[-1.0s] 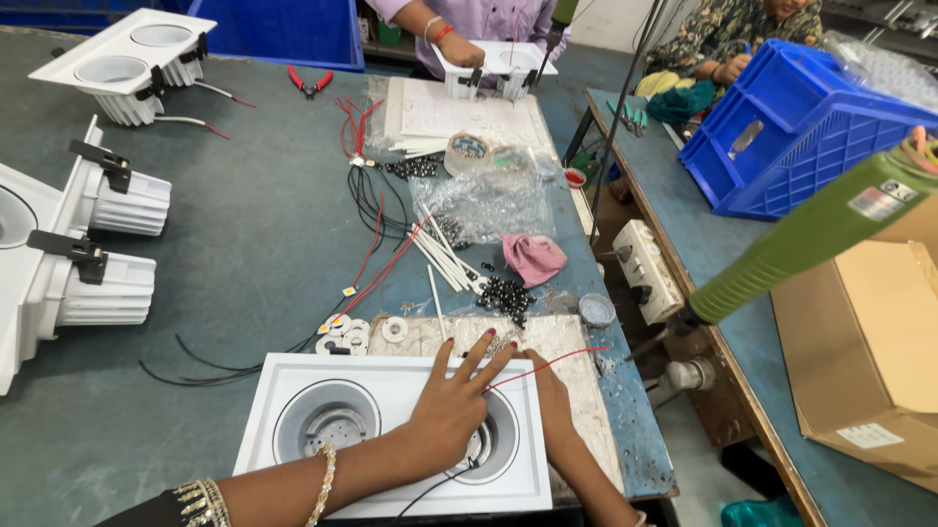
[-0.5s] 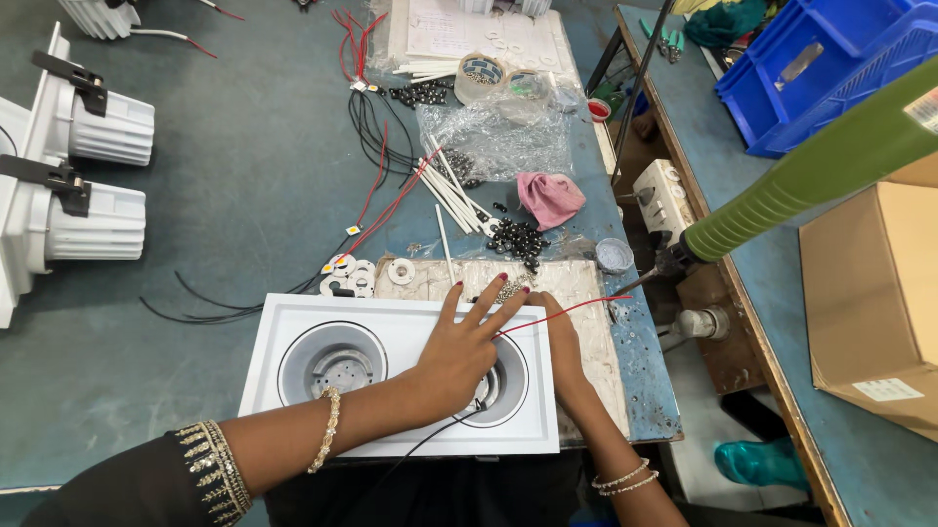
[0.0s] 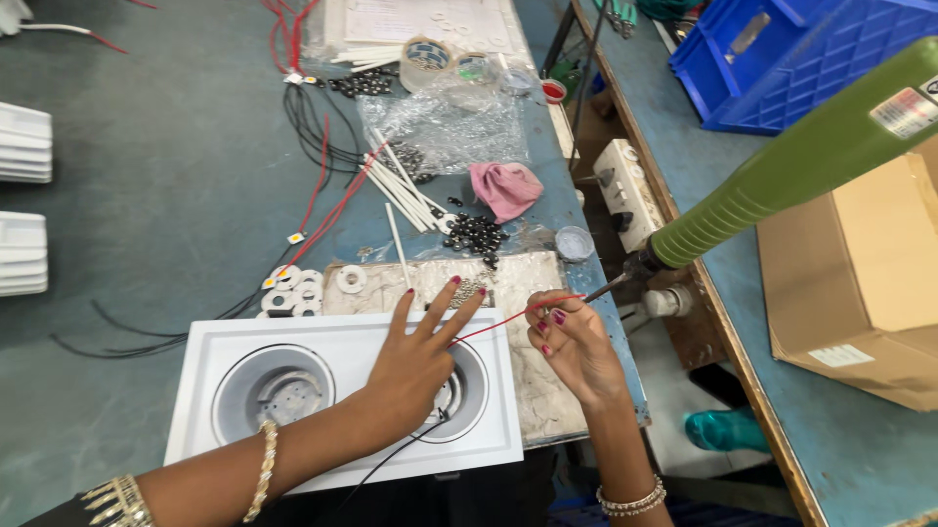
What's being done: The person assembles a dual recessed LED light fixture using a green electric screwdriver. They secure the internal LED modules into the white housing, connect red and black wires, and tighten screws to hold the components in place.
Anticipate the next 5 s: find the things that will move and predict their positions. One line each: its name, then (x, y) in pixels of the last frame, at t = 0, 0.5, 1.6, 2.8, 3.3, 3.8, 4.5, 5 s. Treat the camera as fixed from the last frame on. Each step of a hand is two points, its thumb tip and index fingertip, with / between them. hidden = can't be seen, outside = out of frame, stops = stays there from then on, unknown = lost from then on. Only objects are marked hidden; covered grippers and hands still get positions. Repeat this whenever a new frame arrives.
green electric screwdriver: (791, 165) (791, 165) (791, 165) (791, 165) (791, 165) (777, 190) (794, 210) (755, 198)
small silver screw: hidden hidden hidden (553, 325) (566, 297) (564, 322) (586, 325) (566, 307)
right hand: (558, 316)/(541, 304) (535, 318)/(526, 309) (492, 282)/(497, 274) (568, 332)/(557, 322) (572, 303)/(564, 295) (576, 326)/(569, 315) (596, 334)/(589, 318) (627, 306)/(615, 290)

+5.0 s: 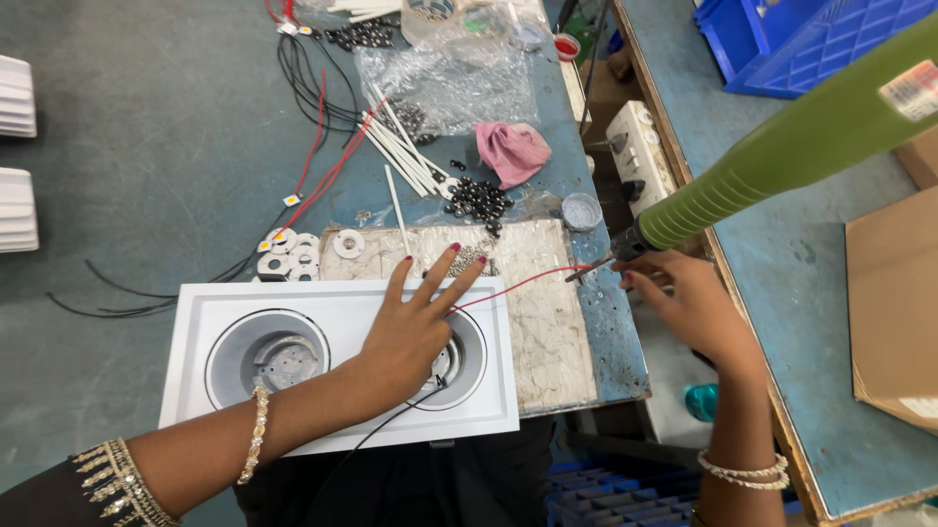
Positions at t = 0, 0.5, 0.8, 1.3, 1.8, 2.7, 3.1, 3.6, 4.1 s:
green electric screwdriver: (784, 151) (823, 139) (823, 139) (823, 139) (800, 127) (795, 142) (805, 150) (800, 147) (736, 185)
small silver screw: (569, 280) (580, 283) (586, 286) (595, 289) (565, 270) (561, 286) (577, 291) (574, 290) (563, 285)
right hand: (633, 280)/(622, 264) (556, 329)/(550, 309) (562, 325)/(558, 310) (599, 296)/(598, 290) (578, 278)/(571, 270) (564, 295)/(569, 289) (585, 300)/(588, 290) (582, 299)/(580, 285) (660, 311)/(646, 285)

